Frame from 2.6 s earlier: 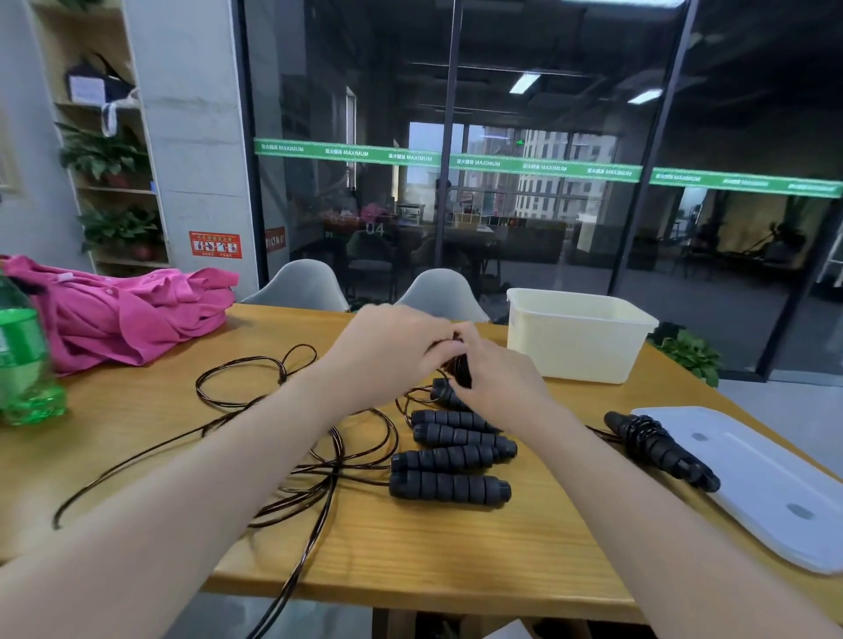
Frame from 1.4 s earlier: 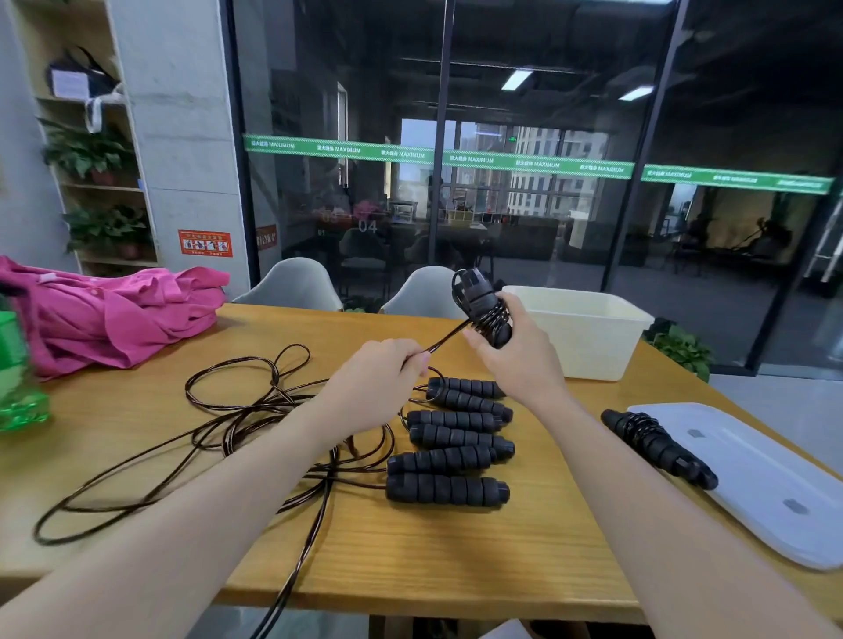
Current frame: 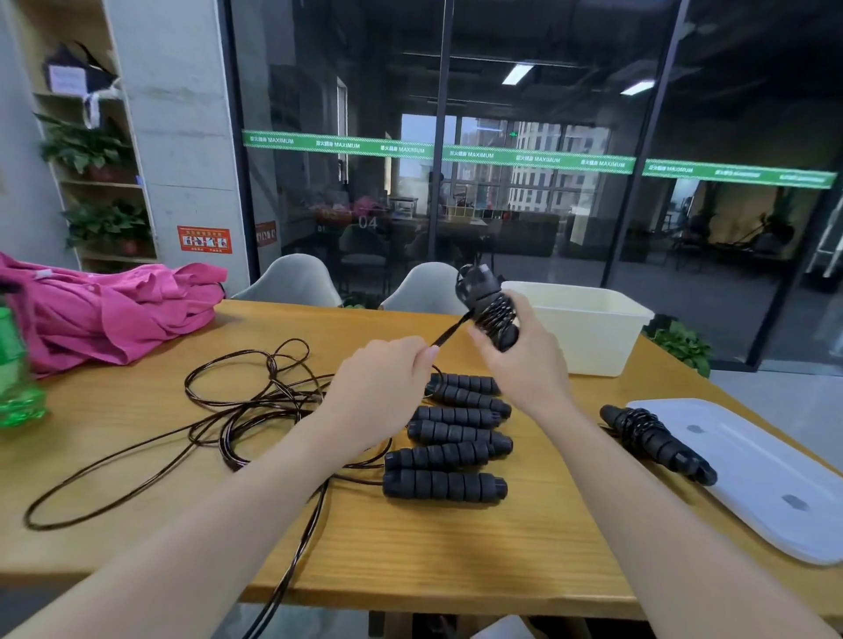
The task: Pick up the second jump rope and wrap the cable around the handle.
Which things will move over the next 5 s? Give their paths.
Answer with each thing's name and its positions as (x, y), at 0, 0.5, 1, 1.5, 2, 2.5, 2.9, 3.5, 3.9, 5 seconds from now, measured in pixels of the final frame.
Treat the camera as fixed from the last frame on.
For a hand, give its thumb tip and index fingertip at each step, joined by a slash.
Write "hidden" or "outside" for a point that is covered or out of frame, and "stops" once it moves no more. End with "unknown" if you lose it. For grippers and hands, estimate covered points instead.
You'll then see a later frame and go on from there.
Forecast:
black jump rope with foam handles: (489, 308) (439, 379) (462, 340) (499, 323) (465, 388) (505, 327) (485, 343) (452, 404) (429, 402) (441, 369)
left hand: (432, 343)/(421, 377) (458, 332)/(438, 338) (430, 312)/(421, 333) (460, 334)/(443, 342) (472, 348)/(441, 364) (463, 335)/(449, 380) (451, 379)/(446, 379) (452, 410)/(427, 413) (456, 372)/(429, 374) (430, 295)/(421, 341)
right hand: (471, 324)/(493, 292) (438, 401)/(440, 354) (436, 367)/(459, 314) (487, 337)/(510, 292) (457, 410)/(450, 341) (482, 351)/(497, 317) (470, 365)/(489, 325) (420, 414)/(448, 361) (414, 410)/(422, 374) (424, 411)/(442, 375)

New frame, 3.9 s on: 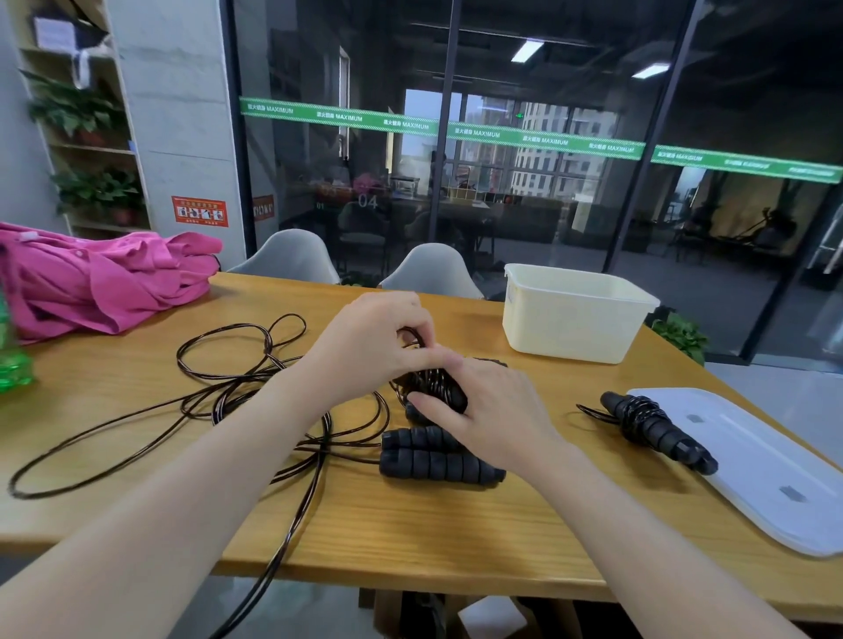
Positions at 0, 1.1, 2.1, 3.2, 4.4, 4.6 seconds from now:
black jump rope with foam handles: (432, 382) (445, 348) (445, 342) (454, 346) (444, 375) (444, 366)
left hand: (462, 352)/(433, 353) (438, 269)/(425, 318) (424, 321)/(434, 300) (433, 334)/(436, 337) (423, 381)/(422, 377) (420, 369)/(419, 368)
right hand: (416, 389)/(425, 354) (425, 391)/(445, 355) (413, 371)/(463, 315) (420, 355)/(460, 345) (412, 386)/(453, 374) (408, 382)/(451, 365)

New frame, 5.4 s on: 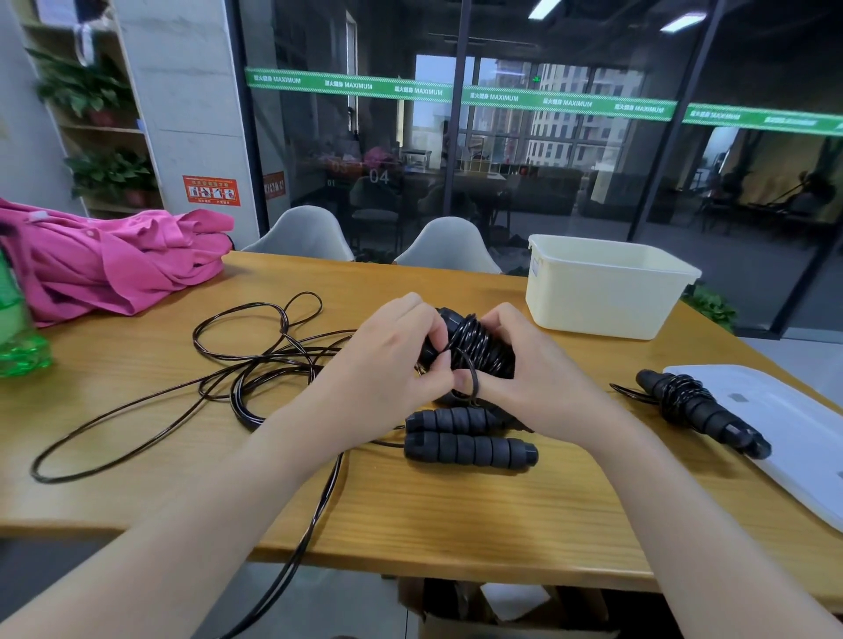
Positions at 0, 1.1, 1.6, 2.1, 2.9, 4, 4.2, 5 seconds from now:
black jump rope with foam handles: (476, 353) (489, 357) (499, 375) (513, 388) (518, 379) (522, 381) (528, 387) (621, 414)
left hand: (449, 357)/(440, 351) (455, 330)/(449, 331) (454, 330)/(468, 336) (479, 348)/(489, 351) (495, 355)/(488, 353) (482, 339)/(472, 341) (482, 340)/(475, 339) (568, 345)/(572, 343)
right hand: (446, 379)/(472, 349) (477, 324)/(460, 311) (485, 332)/(480, 322) (495, 349)/(485, 335) (499, 339)/(493, 334) (504, 332)/(498, 343) (509, 332)/(503, 344) (588, 369)/(608, 341)

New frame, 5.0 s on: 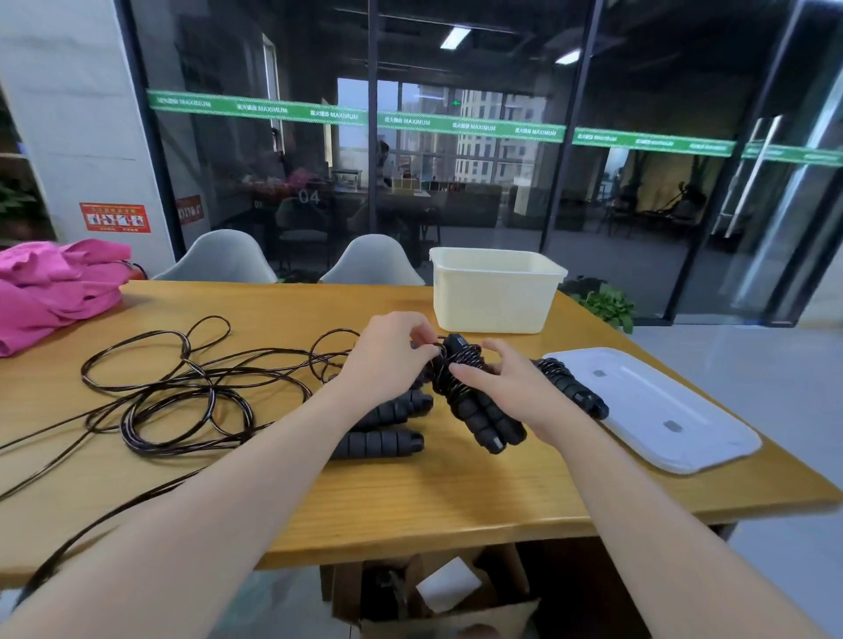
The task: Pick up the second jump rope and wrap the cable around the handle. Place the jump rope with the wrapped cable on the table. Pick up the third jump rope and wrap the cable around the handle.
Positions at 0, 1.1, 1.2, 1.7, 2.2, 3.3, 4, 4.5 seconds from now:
black jump rope with foam handles: (472, 393) (512, 389) (506, 389) (520, 381) stops
black jump rope with foam handles: (378, 432) (378, 432) (378, 432) (361, 430) (354, 431) (353, 269) (407, 240) (320, 326)
left hand: (436, 341)/(440, 339) (500, 378)/(472, 346) (461, 354)/(448, 334) (321, 438)/(328, 408) (335, 471)/(331, 426) (236, 232)/(238, 287) (172, 361)/(152, 410) (157, 181)/(167, 216)
right hand: (449, 358)/(476, 335) (510, 347)/(500, 335) (491, 345)/(483, 332) (354, 435)/(344, 408) (350, 465)/(345, 418) (289, 272)/(292, 268) (352, 231)/(359, 235) (259, 328)/(243, 331)

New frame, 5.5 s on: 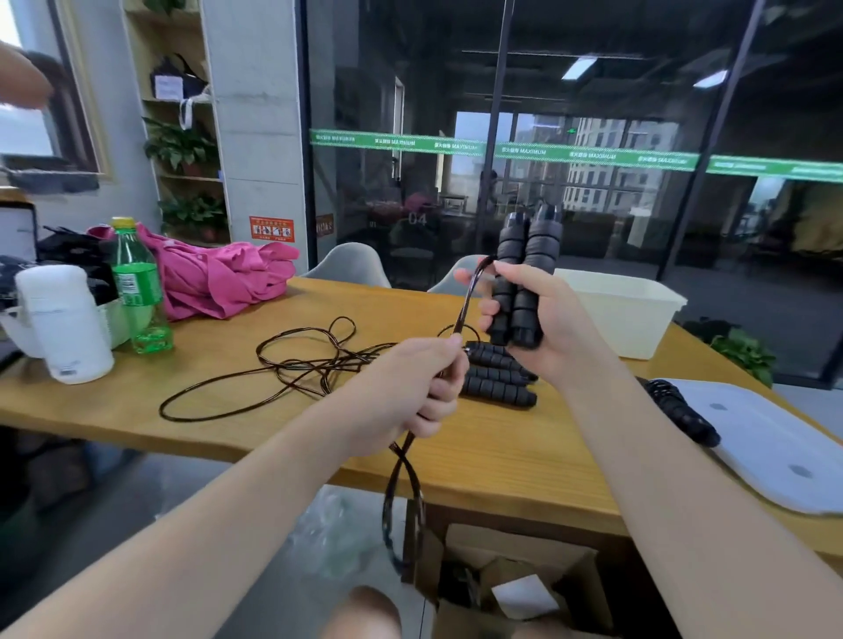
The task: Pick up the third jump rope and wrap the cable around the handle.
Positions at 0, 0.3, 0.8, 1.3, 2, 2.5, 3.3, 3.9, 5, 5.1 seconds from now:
black jump rope with foam handles: (524, 277) (518, 292) (560, 313) (519, 330) (480, 310) (489, 302) (489, 324) (494, 313) (519, 310) (514, 314)
left hand: (460, 340)/(456, 377) (473, 342)/(490, 380) (495, 580)/(479, 625) (503, 603)/outside (439, 266)/(463, 279) (431, 317)/(400, 258) (432, 273)/(438, 292) (472, 305)/(476, 330) (465, 316)/(447, 321) (461, 315)/(443, 317)
right hand: (489, 267)/(471, 267) (483, 285)/(460, 284) (517, 305)/(518, 301) (480, 330)/(481, 327) (456, 329)/(450, 333) (482, 326)/(476, 321) (473, 319)/(469, 331) (473, 313)/(472, 309) (511, 334)/(520, 306) (509, 340)/(516, 311)

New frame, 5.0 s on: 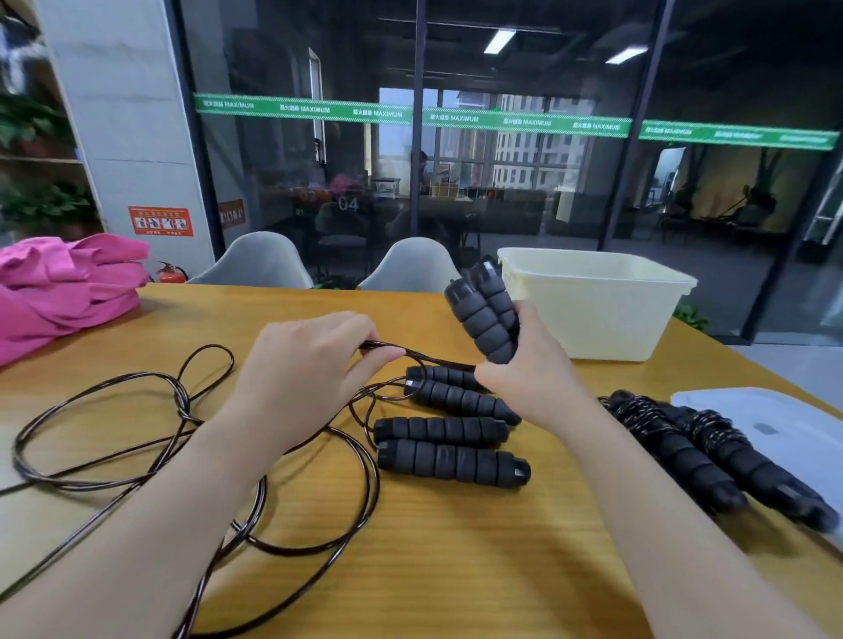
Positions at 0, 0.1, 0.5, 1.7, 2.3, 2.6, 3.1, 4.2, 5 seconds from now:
black jump rope with foam handles: (491, 324) (483, 332) (438, 382) (426, 336) (404, 333) (405, 333) (403, 332) (397, 344) (425, 317)
left hand: (399, 348)/(368, 357) (391, 347)/(360, 349) (418, 355)/(375, 371) (410, 360)/(396, 380) (395, 333)/(365, 367) (401, 321)/(370, 363) (406, 315)/(396, 367) (400, 311)/(395, 369) (402, 322)/(414, 365)
right hand: (479, 364)/(488, 314) (477, 373)/(482, 323) (460, 409)/(462, 382) (425, 373)/(439, 337) (455, 299)/(380, 361) (430, 317)/(377, 336) (409, 366)/(413, 290) (391, 365)/(414, 341) (450, 310)/(419, 328)

